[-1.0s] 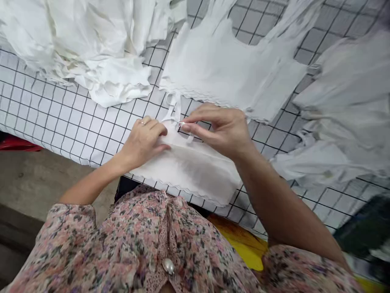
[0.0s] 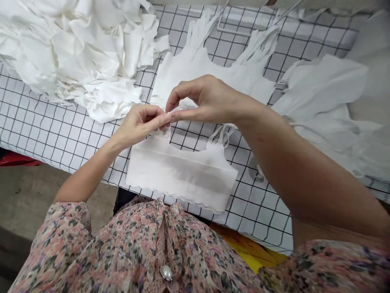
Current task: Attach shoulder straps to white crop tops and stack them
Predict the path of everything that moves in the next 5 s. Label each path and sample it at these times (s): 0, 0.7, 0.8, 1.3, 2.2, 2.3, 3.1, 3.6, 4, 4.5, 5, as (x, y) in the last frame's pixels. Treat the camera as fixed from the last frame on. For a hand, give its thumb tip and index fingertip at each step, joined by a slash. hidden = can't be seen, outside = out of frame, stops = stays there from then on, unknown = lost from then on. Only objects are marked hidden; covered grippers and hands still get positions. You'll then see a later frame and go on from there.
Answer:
left hand: (177, 116)/(166, 128) (157, 128)/(156, 139) (158, 130)/(157, 139) (163, 142)/(162, 146) (164, 159)/(164, 161) (163, 159)/(164, 161) (165, 158)/(164, 160) (164, 158)/(165, 162) (163, 159)/(164, 162) (162, 157)/(163, 157) (160, 162)/(166, 152)
right hand: (165, 123)/(167, 116) (169, 98)/(156, 97) (167, 109)/(151, 100) (168, 138)/(167, 138) (169, 159)/(167, 161) (169, 160)/(167, 163) (171, 162)/(170, 163) (171, 161)/(170, 165) (174, 160)/(174, 166) (171, 152)/(177, 160) (163, 122)/(175, 122)

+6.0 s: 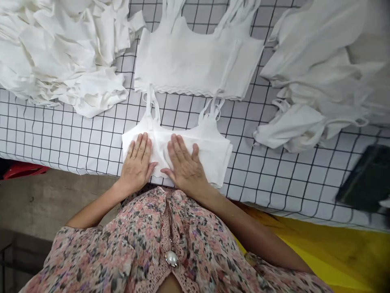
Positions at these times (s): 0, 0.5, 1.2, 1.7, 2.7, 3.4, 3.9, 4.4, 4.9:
white crop top with straps: (177, 156) (177, 156) (170, 153) (171, 153) (174, 152) (185, 156) (186, 158) (187, 158) (188, 154)
left hand: (155, 163)/(150, 140) (162, 173)/(173, 155) (196, 149)/(209, 141) (197, 151)/(208, 141) (214, 102)/(213, 103) (248, 84)/(240, 113) (237, 109)/(243, 114) (222, 135)/(212, 138) (198, 139)/(196, 136)
right hand: (164, 168)/(172, 141) (166, 167)/(177, 140) (224, 70)/(216, 74) unknown

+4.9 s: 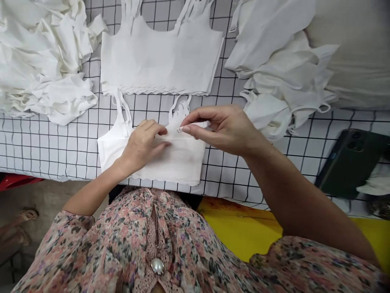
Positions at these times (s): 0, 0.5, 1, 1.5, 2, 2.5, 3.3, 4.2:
left hand: (169, 140)/(166, 137) (168, 144)/(165, 144) (169, 146)/(170, 146) (172, 146)/(169, 146) (168, 150)/(167, 149) (165, 150)/(168, 151) (167, 153)/(168, 153) (167, 150)/(165, 151)
right hand: (180, 129)/(181, 134) (176, 137)/(174, 143) (176, 145)/(175, 149) (174, 142)/(175, 149) (174, 142)/(176, 148) (175, 143)/(176, 152) (173, 145)/(179, 155) (168, 144)/(173, 151)

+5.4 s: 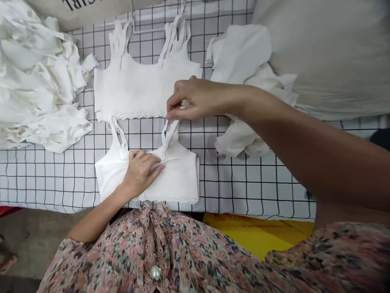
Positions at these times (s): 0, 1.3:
left hand: (163, 165)/(159, 164) (142, 187)/(137, 164)
right hand: (163, 118)/(171, 118) (142, 186)/(146, 158)

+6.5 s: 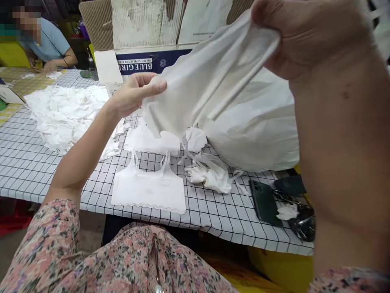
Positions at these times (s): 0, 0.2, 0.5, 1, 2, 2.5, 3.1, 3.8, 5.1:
white crop top with straps: (204, 81) (193, 94) (189, 82) (176, 100) (165, 123) (161, 132) (155, 181) (157, 190) (155, 191)
left hand: (148, 66)/(153, 68) (140, 56)/(141, 60) (120, 53)/(121, 63) (118, 84)/(119, 89) unknown
right hand: outside/(269, 6) outside/(275, 30) (271, 32)/(257, 47) (223, 84)/(221, 88) unknown

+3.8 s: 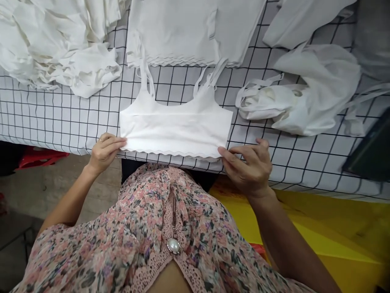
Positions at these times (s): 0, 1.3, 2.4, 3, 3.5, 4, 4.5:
left hand: (121, 145)/(128, 145) (160, 134)/(147, 106) (155, 131)/(148, 107) (153, 87)/(162, 89) (158, 113)/(159, 116) (143, 97)/(151, 99) (150, 97)/(157, 108)
right hand: (222, 155)/(215, 151) (163, 60)/(154, 69) outside (165, 94)/(167, 98) (149, 95)/(162, 100) (154, 121)/(150, 126) (157, 126)/(156, 128)

